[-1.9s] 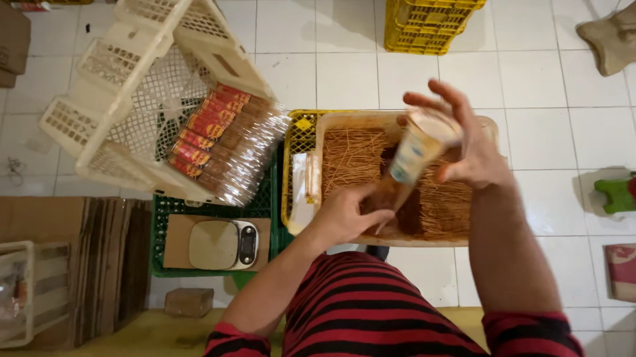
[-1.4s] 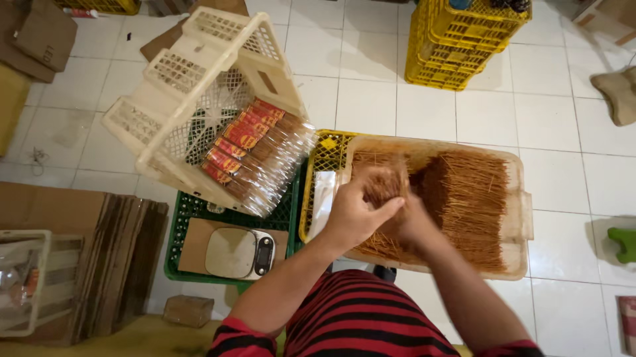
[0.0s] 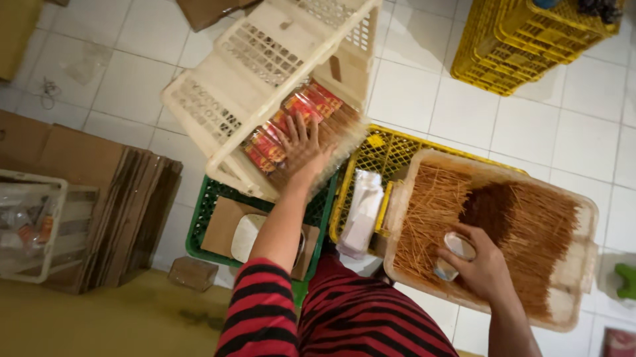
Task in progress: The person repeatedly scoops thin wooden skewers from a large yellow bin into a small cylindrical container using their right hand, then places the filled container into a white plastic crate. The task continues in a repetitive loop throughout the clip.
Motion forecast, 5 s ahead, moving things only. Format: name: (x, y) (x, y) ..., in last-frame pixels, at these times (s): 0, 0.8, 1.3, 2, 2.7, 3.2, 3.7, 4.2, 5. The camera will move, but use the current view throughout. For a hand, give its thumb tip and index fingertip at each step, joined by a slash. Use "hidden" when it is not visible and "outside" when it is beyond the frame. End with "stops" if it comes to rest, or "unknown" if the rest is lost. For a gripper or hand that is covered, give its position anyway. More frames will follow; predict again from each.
paper cup funnel: (454, 256) (465, 253) (502, 243) (539, 305) (517, 303) (523, 293) (517, 290) stops
clear plastic bag: hidden (355, 204) (404, 228) (481, 340) hidden hidden hidden hidden hidden
left hand: (337, 143)/(315, 114) (346, 194)/(349, 192) (403, 219)/(404, 225) (532, 339)/(508, 315) (528, 334)/(505, 304) (533, 323)/(512, 294) (526, 318)/(501, 295) (521, 321)/(499, 291) (522, 322)/(499, 293)
right hand: (439, 252)/(455, 225) (460, 247)/(476, 226) (485, 239)/(528, 227) (571, 320)/(579, 270) (566, 218)/(568, 200) (555, 201)/(554, 183) (558, 203)/(552, 192) (565, 207)/(558, 198) (552, 219)/(553, 200)

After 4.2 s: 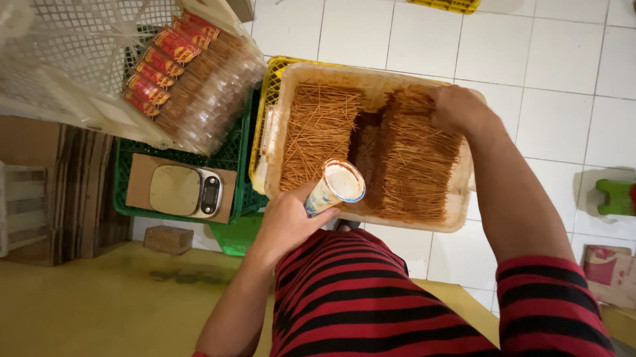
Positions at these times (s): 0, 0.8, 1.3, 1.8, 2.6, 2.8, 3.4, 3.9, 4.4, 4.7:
paper cup funnel: (336, 186) (336, 187) (334, 186) (351, 188) (354, 198) (354, 200) (351, 204) (350, 204) (339, 203) (288, 188)
bundle of thin orange sticks: (427, 106) (425, 110) (416, 134) (411, 197) (410, 199) (409, 198) (409, 196) (408, 196) (411, 187) (428, 145)
left hand: (337, 211)/(327, 190) (337, 212)/(325, 190) (337, 210)/(327, 185) (353, 213)/(344, 189) (355, 223)/(342, 205) (356, 225)/(344, 205) (353, 229)/(343, 201) (354, 230)/(344, 205) (342, 228)/(333, 201) (300, 212)/(291, 182)
right hand: (438, 115)/(436, 108) (425, 128)/(429, 109) (423, 150)/(404, 134) (416, 209)/(399, 195) (411, 220)/(403, 202) (411, 220)/(400, 195) (414, 212)/(413, 199) (412, 218)/(402, 189) (418, 205)/(412, 191) (417, 170)/(412, 151)

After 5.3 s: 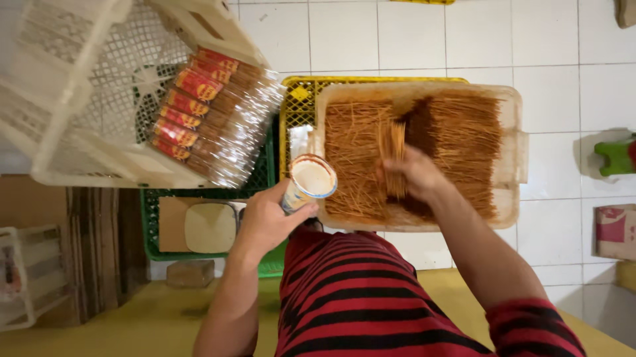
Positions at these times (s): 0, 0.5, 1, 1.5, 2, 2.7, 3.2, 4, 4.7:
paper cup funnel: (309, 182) (293, 181) (309, 188) (333, 191) (424, 198) (459, 154) (481, 136) (381, 157) (372, 160)
clear plastic bag: hidden hidden hidden hidden (395, 229) (432, 196) (413, 188) (228, 112) hidden
bundle of thin orange sticks: (394, 159) (352, 195) (362, 194) (402, 187) (479, 144) (438, 164) (413, 188) (228, 112) hidden
left hand: (316, 207)/(305, 188) (298, 204)/(289, 183) (313, 211)/(300, 197) (333, 213)/(320, 198) (432, 225)/(420, 205) (485, 202)/(474, 161) (415, 197)/(409, 179) (247, 100)/(242, 89) (299, 153)/(285, 143)
right hand: (387, 161)/(383, 151) (357, 210)/(345, 194) (363, 207)/(353, 197) (393, 186)/(388, 170) (460, 149)/(460, 133) (406, 188)/(408, 165) (470, 160)/(493, 56) (366, 160)/(375, 130) (360, 161)/(371, 133)

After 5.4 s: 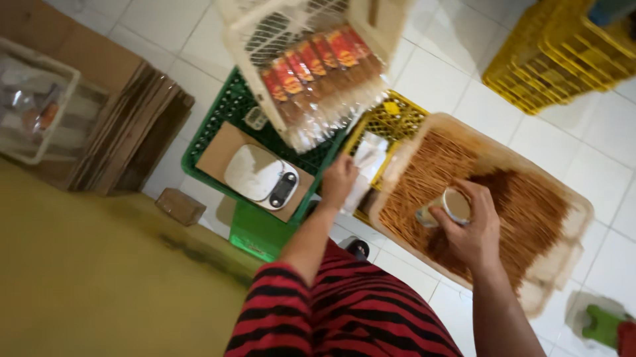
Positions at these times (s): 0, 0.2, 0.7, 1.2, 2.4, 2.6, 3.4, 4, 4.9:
paper cup funnel: (446, 208) (481, 219) (579, 276) (584, 296) (534, 255) (532, 255) (528, 255) (528, 254) (533, 271)
clear plastic bag: (364, 167) (361, 164) (492, 260) (540, 302) hidden hidden hidden hidden hidden
bundle of thin orange sticks: hidden hidden hidden hidden (558, 194) (550, 191) (558, 199) (560, 199) (514, 273)
left hand: (351, 164)/(351, 161) (356, 157)/(351, 156) (498, 256)/(489, 255) (558, 306)/(539, 292) (526, 272)/(521, 251) (525, 272)/(520, 252) (522, 273)/(509, 250) (524, 273)/(509, 250) (520, 284)/(519, 265)
right hand: (436, 208)/(457, 182) (503, 216)/(521, 191) (558, 268)/(617, 270) (580, 299)/(595, 268) (565, 202)/(563, 185) (560, 197)/(556, 187) (552, 218)/(556, 203) (562, 216)/(565, 200) (521, 296)/(504, 266)

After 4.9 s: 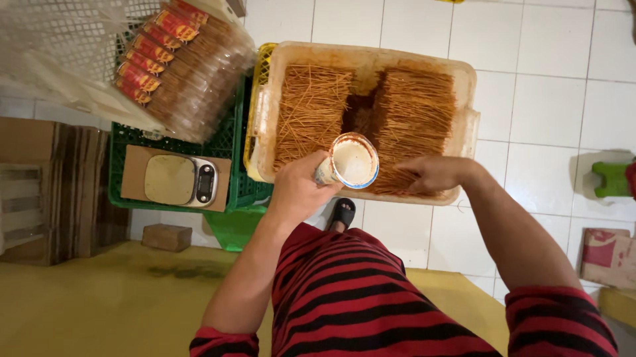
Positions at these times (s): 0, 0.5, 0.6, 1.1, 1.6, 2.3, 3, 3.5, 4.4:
paper cup funnel: (349, 163) (352, 168) (351, 168) (361, 165) (393, 166) (404, 152) (393, 118) (429, 120) (342, 147)
clear plastic bag: hidden hidden hidden hidden (349, 221) (360, 203) (372, 183) (339, 160) (244, 117)
bundle of thin orange sticks: (399, 176) (404, 157) (419, 146) (433, 138) (448, 115) (409, 150) (372, 183) (339, 159) (244, 117)
left hand: (342, 179)/(334, 162) (346, 185)/(338, 167) (345, 186)/(336, 167) (350, 190)/(337, 177) (399, 196)/(388, 195) (406, 176)/(403, 153) (384, 196)/(378, 174) (353, 167)/(347, 162) (254, 118)/(252, 111)
right hand: (408, 194)/(391, 173) (401, 168)/(393, 153) (408, 150)/(405, 135) (431, 141)/(424, 124) (441, 113)/(445, 96) (447, 139)/(434, 107) (438, 155)/(434, 78) (410, 112)/(438, 76) (326, 148)/(337, 114)

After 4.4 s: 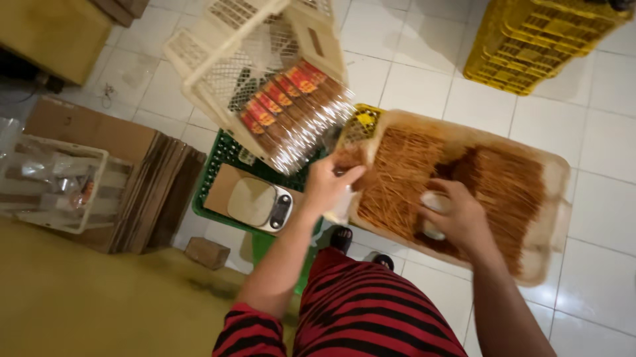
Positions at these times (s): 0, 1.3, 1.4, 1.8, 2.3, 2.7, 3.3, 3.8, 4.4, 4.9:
paper cup funnel: (434, 213) (449, 198) (453, 201) (453, 200) (448, 177) (416, 181) (335, 164) (343, 169) stops
clear plastic bag: hidden (345, 171) (344, 172) (337, 179) (358, 186) (374, 191) hidden hidden hidden hidden
left hand: (362, 172)/(358, 165) (350, 181)/(341, 170) (345, 175)/(341, 173) (328, 169)/(332, 168) (357, 175)/(358, 184) (387, 205)/(374, 193) (338, 182)/(337, 168) (345, 187)/(341, 174) (346, 193)/(338, 182) (344, 192)/(335, 182)
right hand: (419, 210)/(434, 181) (444, 195)/(466, 176) (447, 197)/(470, 179) (463, 196)/(480, 177) (435, 175)/(469, 161) (413, 185)/(426, 158) (450, 138)/(456, 142) (424, 152)/(434, 135) (410, 156)/(414, 134) (416, 162)/(414, 141)

